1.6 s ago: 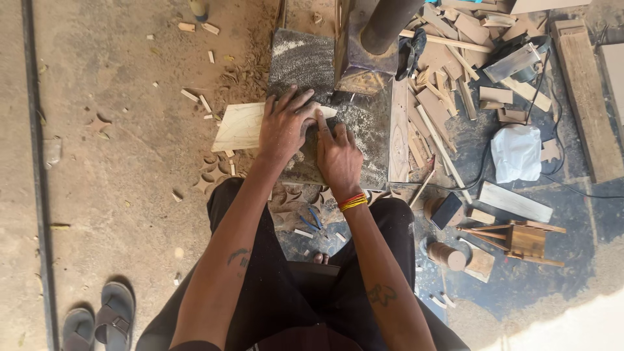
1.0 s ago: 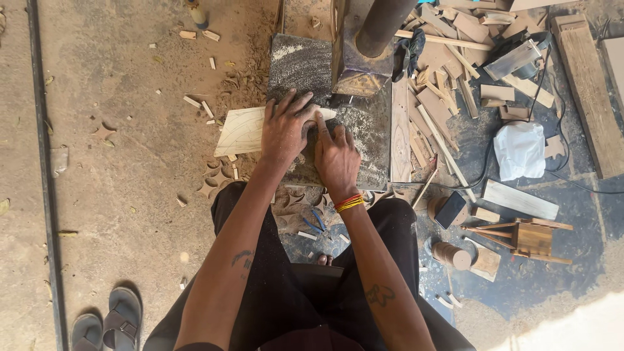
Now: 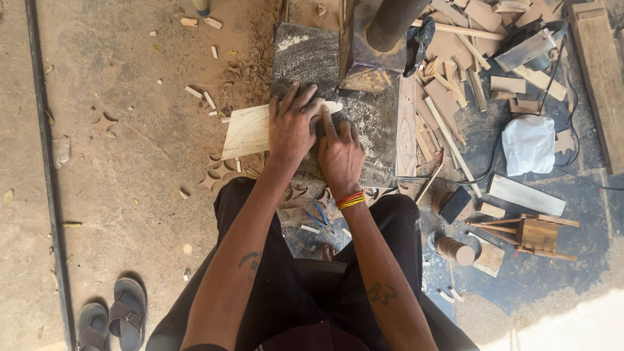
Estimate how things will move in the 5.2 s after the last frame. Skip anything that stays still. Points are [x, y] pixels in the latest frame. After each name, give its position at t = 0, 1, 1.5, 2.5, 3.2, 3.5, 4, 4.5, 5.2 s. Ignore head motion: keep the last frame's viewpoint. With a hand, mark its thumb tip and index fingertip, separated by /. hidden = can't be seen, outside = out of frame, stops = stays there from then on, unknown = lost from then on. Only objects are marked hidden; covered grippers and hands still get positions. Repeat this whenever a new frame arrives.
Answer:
pale shaped wooden board: [273, 125] [270, 109] [264, 95] [261, 93] [261, 95] [204, 141] [309, 213] [339, 210] [377, 182]
left hand: [313, 119]/[319, 103] [314, 103]/[322, 84] [308, 104]/[319, 73] [312, 84]/[319, 67] [312, 72]/[308, 54] [216, 81]/[201, 66] [331, 167]/[316, 138] [365, 155]/[341, 133] [358, 170]/[372, 148]
right hand: [331, 137]/[326, 108] [332, 120]/[328, 88] [331, 108]/[327, 73] [327, 110]/[327, 72] [332, 119]/[321, 93] [395, 143]/[388, 124] [409, 177]/[404, 157] [389, 187]/[394, 190] [354, 227]/[380, 183]

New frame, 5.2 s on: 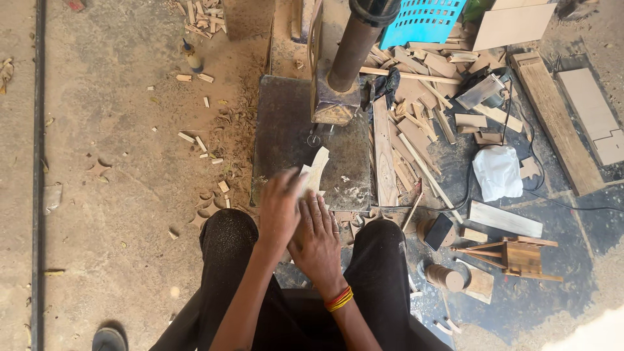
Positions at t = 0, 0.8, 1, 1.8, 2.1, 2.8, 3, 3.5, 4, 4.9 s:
pale shaped wooden board: [308, 200] [313, 199] [318, 199] [337, 185] [338, 190] [348, 187] [346, 187] [345, 187] [341, 187] [338, 187]
left hand: [296, 192]/[304, 175] [318, 181]/[308, 147] [318, 184]/[319, 157] [328, 169]/[321, 139] [327, 172]/[320, 142] [336, 171]/[329, 140] [334, 170]/[328, 139] [333, 171]/[326, 141] [331, 172]/[324, 143] [326, 172]/[320, 143]
right hand: [290, 235]/[307, 200] [305, 237]/[315, 199] [301, 238]/[318, 196] [327, 220]/[341, 185] [331, 220]/[340, 191] [345, 217]/[351, 189] [344, 218]/[351, 189] [340, 219]/[347, 190] [341, 220]/[346, 190] [332, 222]/[340, 192]

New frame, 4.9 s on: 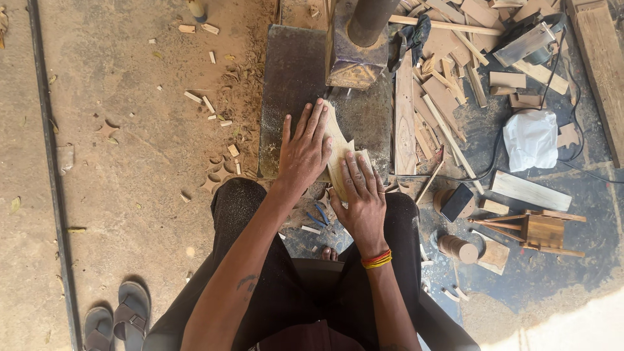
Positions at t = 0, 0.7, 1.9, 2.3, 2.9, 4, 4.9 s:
pale shaped wooden board: [340, 156] [335, 155] [333, 154] [331, 151] [329, 148] [318, 148] [309, 150]
left hand: [329, 139]/[324, 108] [326, 139]/[321, 109] [321, 135]/[322, 105] [322, 132]/[322, 102] [319, 128]/[322, 102] [312, 129]/[318, 103] [306, 131]/[311, 106]
right hand: [332, 190]/[341, 161] [326, 189]/[336, 162] [317, 188]/[330, 161] [314, 186]/[330, 157] [303, 188]/[327, 156] [291, 187]/[316, 156] [281, 188]/[306, 159]

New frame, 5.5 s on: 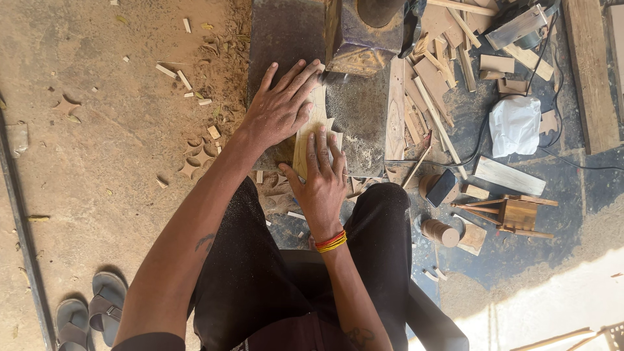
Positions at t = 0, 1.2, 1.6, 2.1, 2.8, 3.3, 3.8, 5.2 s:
pale shaped wooden board: [313, 126] [306, 129] [303, 131] [301, 131] [300, 134] stops
left hand: [309, 105]/[315, 76] [305, 108]/[315, 77] [303, 110]/[312, 80] [301, 109]/[311, 81] [298, 111]/[310, 86] [302, 111]/[316, 87] [298, 115]/[311, 92] [300, 118]/[310, 89]
right hand: [280, 167]/[309, 137] [272, 168]/[302, 140] [270, 170]/[298, 142] [267, 170]/[296, 143] stops

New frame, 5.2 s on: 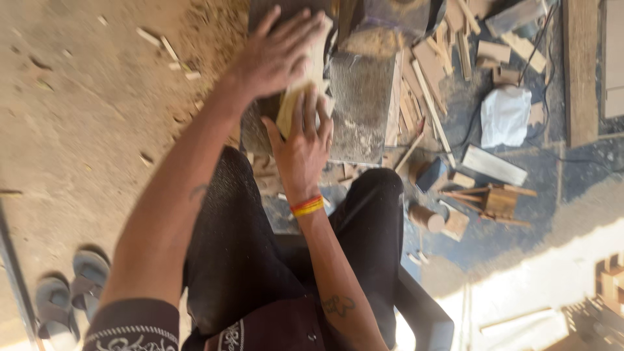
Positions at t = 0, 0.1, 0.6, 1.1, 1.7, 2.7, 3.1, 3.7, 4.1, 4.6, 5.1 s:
pale shaped wooden board: [306, 83] [305, 89] [326, 130] [351, 122] [363, 126] [374, 117] stops
left hand: [309, 64]/[323, 28] [308, 67]/[314, 29] [319, 107]/[321, 86] [346, 113]/[343, 82] [373, 179]/[355, 111] [382, 174]/[366, 98] [381, 174]/[364, 100] [384, 178]/[363, 101] stops
right hand: [264, 119]/[302, 93] [267, 125]/[300, 98] [308, 160]/[325, 135] [359, 137]/[359, 118] [363, 79]/[361, 52] [374, 71]/[374, 40] [374, 72]/[373, 40] stops

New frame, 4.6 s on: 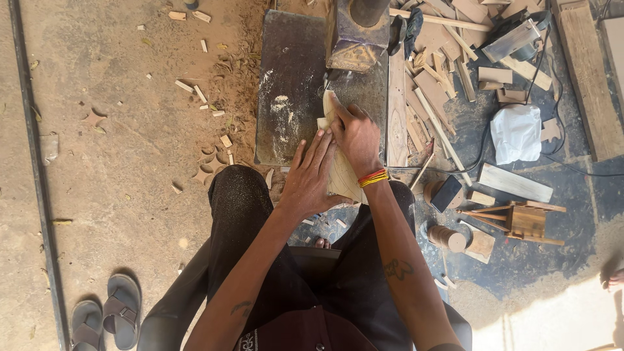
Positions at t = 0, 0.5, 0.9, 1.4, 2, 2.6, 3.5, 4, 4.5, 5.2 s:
left hand: [355, 208]/[331, 141] [355, 208]/[330, 143] [351, 210]/[328, 144] [352, 207]/[329, 141] [353, 203]/[330, 140] [349, 200]/[329, 138] [351, 201]/[329, 137] [349, 199]/[330, 136] [348, 198]/[329, 133] [344, 198]/[327, 132]

